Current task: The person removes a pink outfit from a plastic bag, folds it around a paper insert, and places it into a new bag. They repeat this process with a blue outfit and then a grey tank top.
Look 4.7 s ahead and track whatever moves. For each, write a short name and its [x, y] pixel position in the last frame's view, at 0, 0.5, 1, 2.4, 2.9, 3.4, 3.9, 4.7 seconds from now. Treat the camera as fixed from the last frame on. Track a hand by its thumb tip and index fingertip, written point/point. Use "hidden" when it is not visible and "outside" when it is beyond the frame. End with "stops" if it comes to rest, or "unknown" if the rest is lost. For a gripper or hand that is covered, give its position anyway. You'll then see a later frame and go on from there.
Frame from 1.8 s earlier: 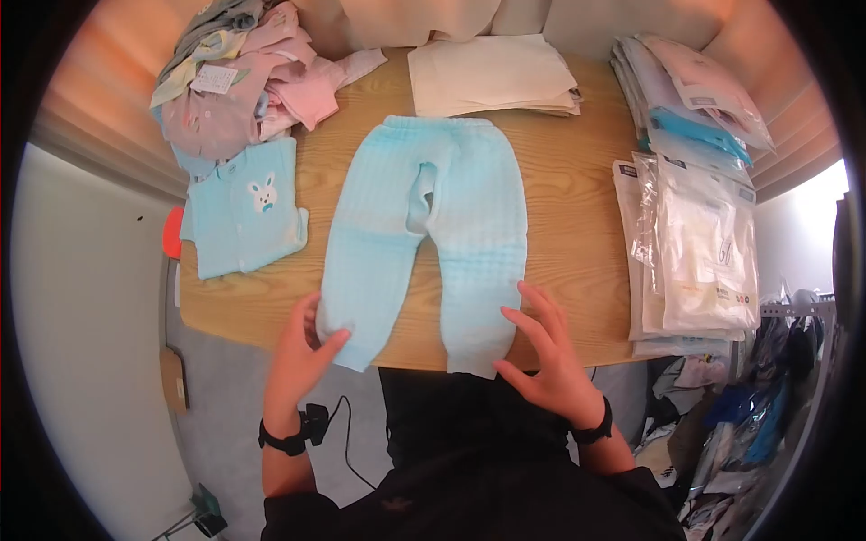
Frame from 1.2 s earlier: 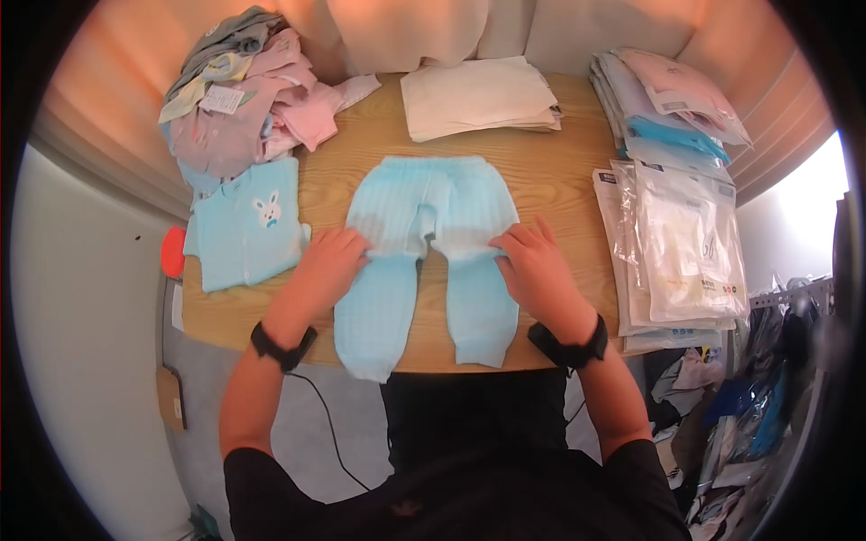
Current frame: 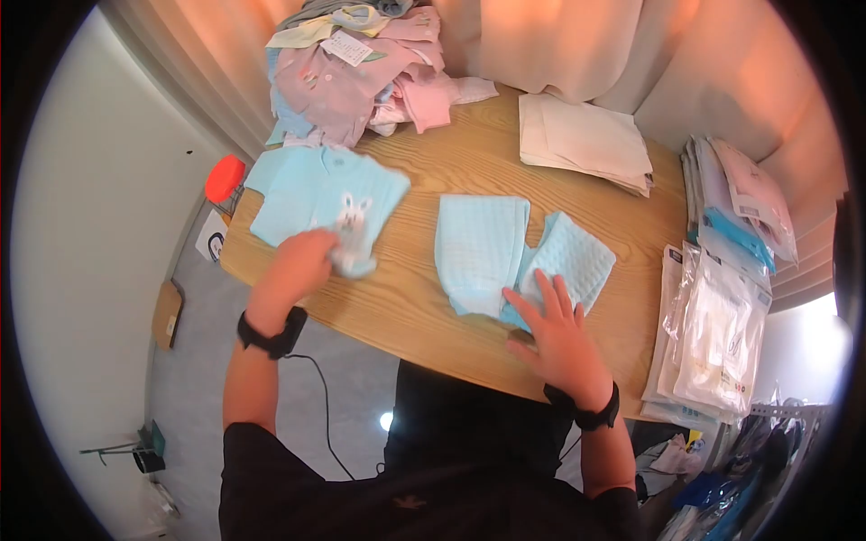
light blue baby pants: [521, 260] [443, 292] [358, 246] [376, 271] stops
light blue bunny top: [329, 206] [293, 229] [168, 335] [520, 255] [521, 242] [510, 238] [517, 245] [509, 245]
white paper insert: [582, 139] [582, 139] [582, 139] [582, 139] [582, 139] [593, 136] [591, 120] [534, 251]
left hand: [332, 274]/[338, 243] [289, 278]/[284, 250] [152, 363]/[144, 349] [420, 210]/[436, 193] [422, 196]/[450, 167] [426, 196]/[444, 167] [424, 172]/[431, 158] [425, 153]/[439, 147]
right hand: [513, 348]/[507, 296] [489, 351]/[451, 314] [377, 299]/[354, 253] [607, 313]/[641, 275] [564, 232]/[573, 196] [579, 193]/[587, 161] [627, 158]/[620, 137] [561, 287]/[582, 226]

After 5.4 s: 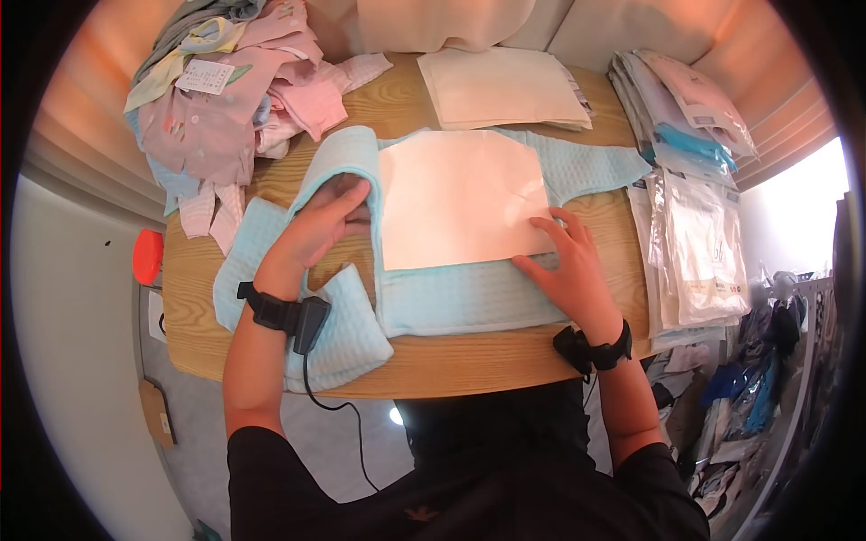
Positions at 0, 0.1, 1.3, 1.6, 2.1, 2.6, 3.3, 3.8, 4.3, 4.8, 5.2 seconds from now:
light blue bunny top: [467, 270] [468, 274] [466, 243] [464, 242] [523, 264] [534, 271] [534, 303] [540, 281] [523, 240] [576, 248] [576, 248]
white paper insert: [464, 199] [463, 201] [461, 255] [461, 255] [461, 255] [461, 255] [481, 315] hidden hidden hidden hidden
frosted plastic bag with yellow label: [704, 248] [704, 248] [704, 248] [704, 248] [704, 248] [704, 248] [704, 248] [704, 248] [710, 254] [610, 332] [440, 248]
left hand: [362, 184]/[373, 173] [369, 194]/[374, 179] [390, 228]/[401, 196] [393, 225]/[399, 192] [426, 296]/[422, 244] [454, 385]/[461, 322] [438, 383]/[441, 346] [482, 367]/[504, 332] [472, 320]/[484, 280] [587, 338]/[585, 304] [301, 415]/[227, 370]
right hand: [523, 261]/[538, 222] [522, 262]/[537, 223] [520, 218]/[516, 177] [504, 249]/[502, 193] [568, 363]/[580, 295] [577, 359]/[586, 301] [594, 355]/[596, 334] [663, 315]/[687, 286] [696, 314]/[706, 291] [625, 447]/[627, 458] [599, 414]/[611, 410]

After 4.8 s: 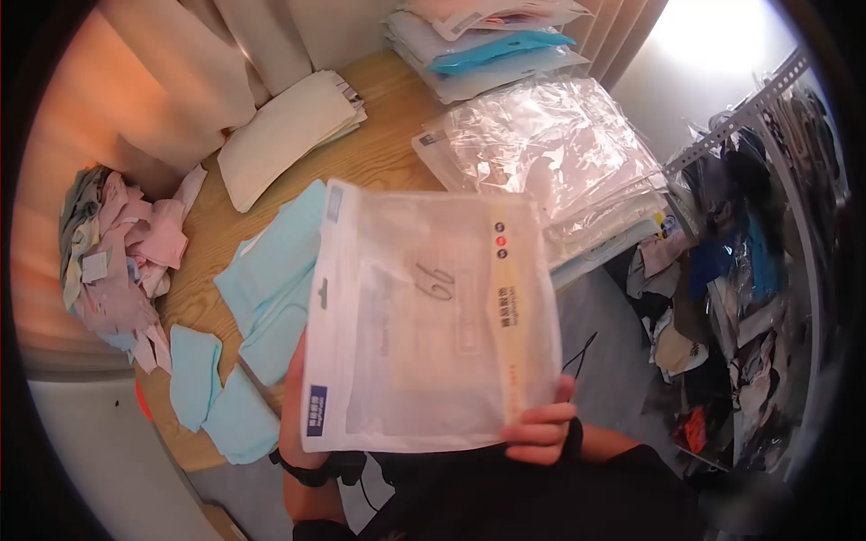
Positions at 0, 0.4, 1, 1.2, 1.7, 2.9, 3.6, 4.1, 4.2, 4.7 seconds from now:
light blue bunny top: [275, 284] [275, 284] [312, 293] [326, 310] [405, 364] [441, 326] [401, 357] [388, 355] stops
frosted plastic bag with yellow label: [430, 318] [187, 337] [195, 405] [191, 415] [228, 434] [294, 344] [287, 331] [286, 308] [282, 313] [265, 340]
left hand: [331, 354]/[336, 318] [178, 454]/[150, 440] [224, 457]/[219, 445] [227, 465]/[222, 454] [245, 459]/[238, 449] [358, 423]/[370, 395] [313, 409]/[288, 403] [328, 403]/[296, 382] [333, 405]/[298, 385] [305, 407]/[286, 392]
right hand: [513, 434]/[516, 448] [421, 417]/[407, 416] [304, 268]/[283, 223] [328, 295]/[322, 249] [458, 359]/[443, 308] [475, 319]/[482, 281] [443, 360]/[430, 343] [421, 373]/[413, 341] [416, 372]/[408, 340] [418, 365]/[414, 340]

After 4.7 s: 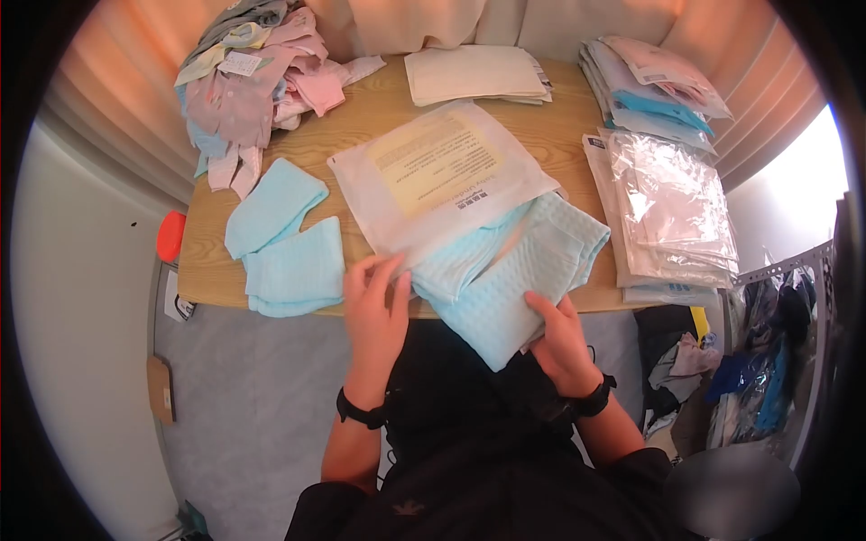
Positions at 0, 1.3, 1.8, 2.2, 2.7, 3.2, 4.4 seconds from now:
light blue baby pants: [284, 239] [284, 239] [284, 239] [332, 263] [345, 295] [409, 274] [509, 266]
light blue bunny top: [503, 266] [525, 273] [450, 208] [454, 207] [454, 207] [454, 207] hidden
frosted plastic bag with yellow label: [441, 183] [470, 209] [448, 203] [461, 196] [461, 196] [461, 196] [539, 165]
left hand: [403, 277]/[395, 253] [465, 303]/[487, 275] [344, 257]/[326, 228] [312, 275]/[288, 252] [297, 288]/[254, 256] [440, 400]/[445, 328] [504, 189]/[509, 149]
right hand: [530, 292]/[528, 274] [511, 292]/[498, 278] [501, 256]/[490, 234] [381, 355]/[370, 339] [371, 326]/[364, 313] [437, 323]/[433, 276] [574, 273]/[565, 245]

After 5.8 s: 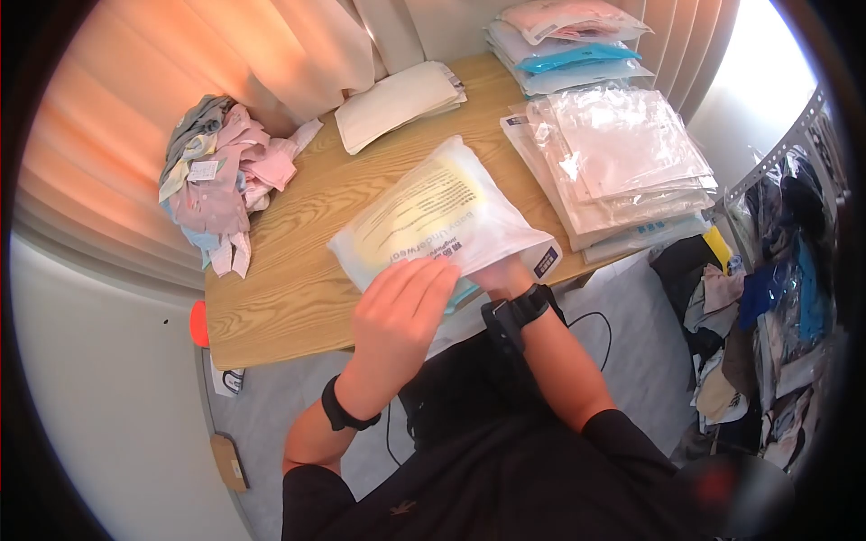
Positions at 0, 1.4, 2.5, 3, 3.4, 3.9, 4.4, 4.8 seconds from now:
light blue baby pants: [460, 288] [463, 283] [424, 286] [413, 278] [410, 278] [422, 278] [412, 278] [400, 274]
frosted plastic bag with yellow label: [436, 223] [444, 231] [436, 227] [415, 222] [415, 225] [419, 228] [414, 225] [419, 219]
left hand: [420, 291]/[448, 265] [443, 253]/[430, 236] [378, 257]/[385, 234] [395, 259]/[392, 236] [388, 257]/[389, 237] [364, 268]/[376, 237] [364, 267]/[377, 237] [372, 264]/[385, 240]
right hand: [495, 200]/[450, 189] [486, 215]/[454, 207] [447, 275]/[434, 252] [401, 237]/[394, 226] [404, 246]/[399, 231] [430, 228]/[436, 215] [396, 242]/[396, 226] [364, 234]/[363, 218]

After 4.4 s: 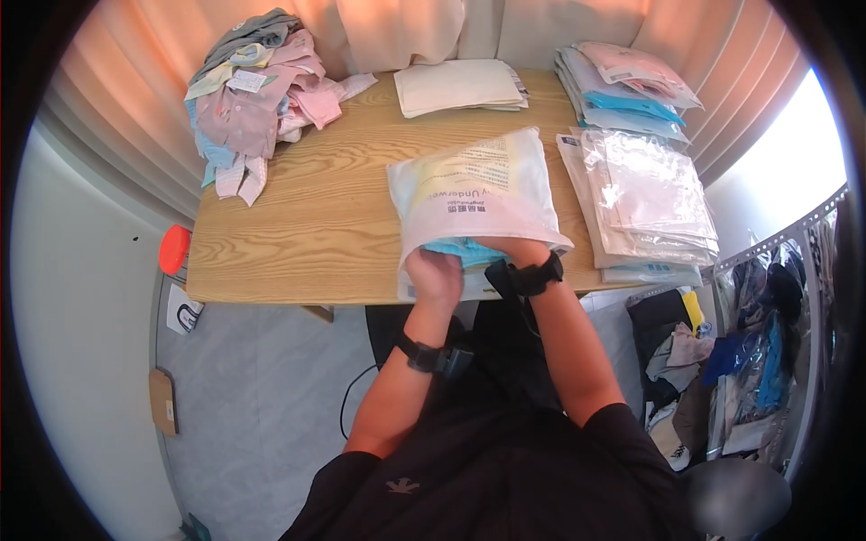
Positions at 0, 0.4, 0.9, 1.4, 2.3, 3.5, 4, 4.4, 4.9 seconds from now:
light blue baby pants: [463, 249] [446, 242] [466, 246] hidden hidden hidden hidden hidden hidden
frosted plastic bag with yellow label: [474, 200] [476, 197] [470, 197] [469, 198] [462, 205] [481, 208] [477, 214] [459, 245] [672, 47]
left hand: [410, 226]/[428, 201] [416, 226]/[433, 207] [438, 220]/[439, 206] [428, 221]/[436, 209] [418, 224]/[431, 206] [452, 300]/[447, 256] [408, 309]/[423, 294] [409, 318]/[425, 322] [401, 238]/[392, 213]
right hand: [454, 210]/[454, 196] [420, 193]/[421, 178] [437, 204]/[434, 188] [413, 201]/[409, 183] [457, 226]/[455, 205] [504, 264]/[501, 218] [517, 304]/[511, 262] [539, 278]/[533, 254] [711, 66]/[703, 62]

